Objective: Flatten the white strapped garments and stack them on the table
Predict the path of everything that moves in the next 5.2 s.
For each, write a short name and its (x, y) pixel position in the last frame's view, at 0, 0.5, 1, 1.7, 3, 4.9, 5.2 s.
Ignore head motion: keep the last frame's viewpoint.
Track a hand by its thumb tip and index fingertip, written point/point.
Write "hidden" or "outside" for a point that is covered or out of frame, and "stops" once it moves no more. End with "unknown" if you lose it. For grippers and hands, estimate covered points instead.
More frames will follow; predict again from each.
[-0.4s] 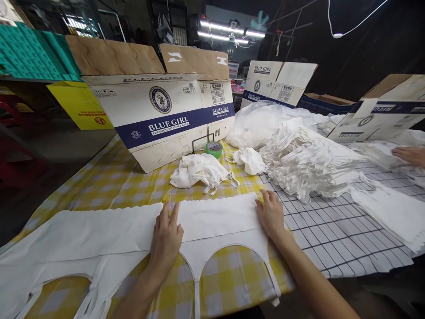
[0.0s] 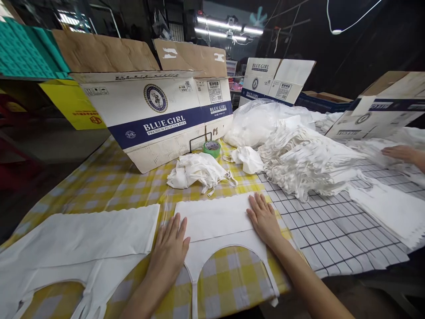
left hand: (188, 235)/(187, 218) (216, 244)/(215, 221) (261, 253)/(261, 230) (261, 255)/(261, 232) (260, 252)/(260, 230) stops
right hand: (249, 210)/(249, 196) (258, 207)/(257, 198) unknown

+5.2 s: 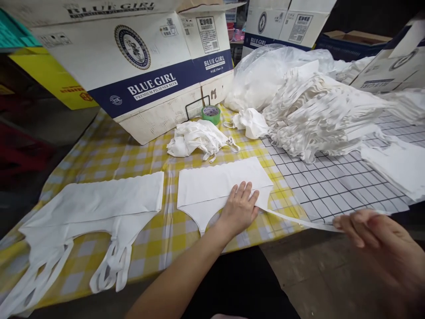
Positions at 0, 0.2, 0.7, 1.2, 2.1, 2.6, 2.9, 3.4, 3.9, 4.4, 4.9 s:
left hand: (258, 207)/(259, 192) (259, 209)/(258, 193) (259, 210)/(258, 200) (253, 208)/(254, 207) (245, 193)/(245, 188) (243, 194)/(245, 191) (243, 193)/(244, 191) (244, 185)/(243, 185) stops
right hand: (369, 214)/(361, 224) (287, 214)/(288, 222) (260, 204)/(262, 210) (260, 211)/(262, 205) (258, 190)/(260, 191) unknown

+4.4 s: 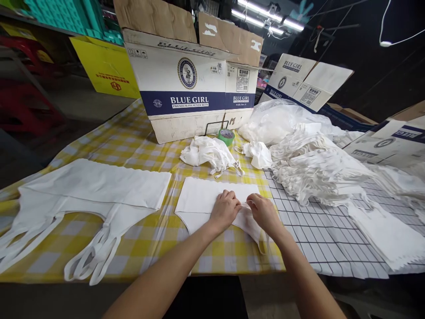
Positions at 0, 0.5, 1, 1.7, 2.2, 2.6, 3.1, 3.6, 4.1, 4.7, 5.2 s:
white strapped camisole top: (214, 199) (215, 201) (215, 201) (223, 203) (224, 207) (224, 212) (223, 212) (222, 209) (217, 217) (230, 205) (230, 197)
left hand: (242, 206)/(241, 208) (243, 207)/(241, 208) (242, 207)/(240, 208) (242, 214)/(241, 209) (225, 214)/(233, 202) (215, 216)/(217, 206) (213, 216)/(216, 207) (213, 215)/(216, 206) (217, 218)/(225, 208) (222, 217)/(221, 224) (204, 212)/(200, 217)
right hand: (250, 202)/(246, 205) (251, 205)/(246, 207) (248, 205)/(244, 207) (272, 260)/(272, 253) (229, 313)/(227, 294) (174, 295)/(169, 295) unknown

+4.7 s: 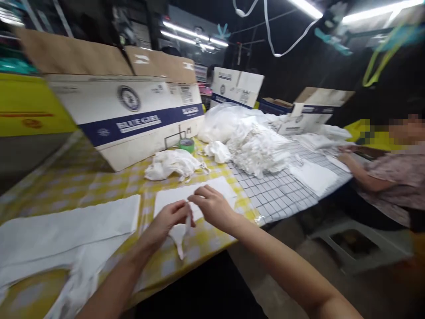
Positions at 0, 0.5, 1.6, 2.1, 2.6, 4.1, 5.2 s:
left hand: (192, 207)/(193, 213) (180, 213)/(179, 219) unknown
right hand: (197, 204)/(190, 203) (174, 213)/(182, 210) (180, 215)/(179, 215) (166, 223)/(166, 221) (167, 225)/(167, 224) (176, 230)/(171, 230) (193, 209)/(190, 212)

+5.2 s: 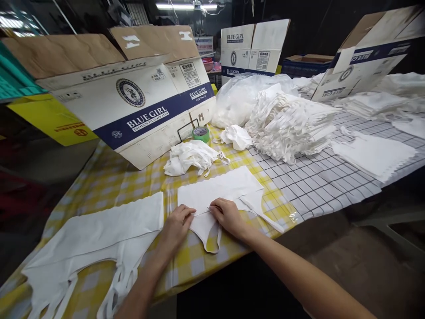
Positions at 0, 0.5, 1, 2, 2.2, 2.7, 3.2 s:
left hand: (194, 215)/(198, 213) (205, 208)/(206, 210) (204, 205)/(207, 208) (202, 206)/(204, 210) (200, 204)/(203, 211) (201, 213)/(207, 209) (198, 213)/(208, 209)
right hand: (213, 207)/(210, 209) (214, 206)/(212, 210) (213, 203)/(212, 206) (208, 202)/(205, 205) (206, 203)/(203, 205) (215, 220)/(214, 215) (233, 258)/(229, 246)

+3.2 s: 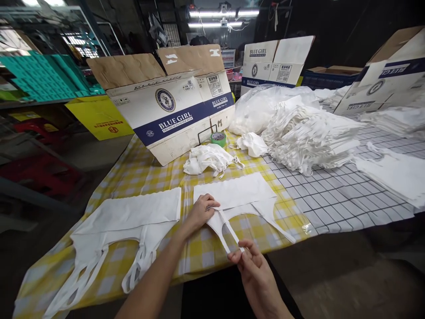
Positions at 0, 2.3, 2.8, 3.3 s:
white strapped camisole top: (234, 196) (233, 187) (226, 190) (221, 193)
right hand: (245, 251)/(241, 242) (256, 172)/(260, 168) stops

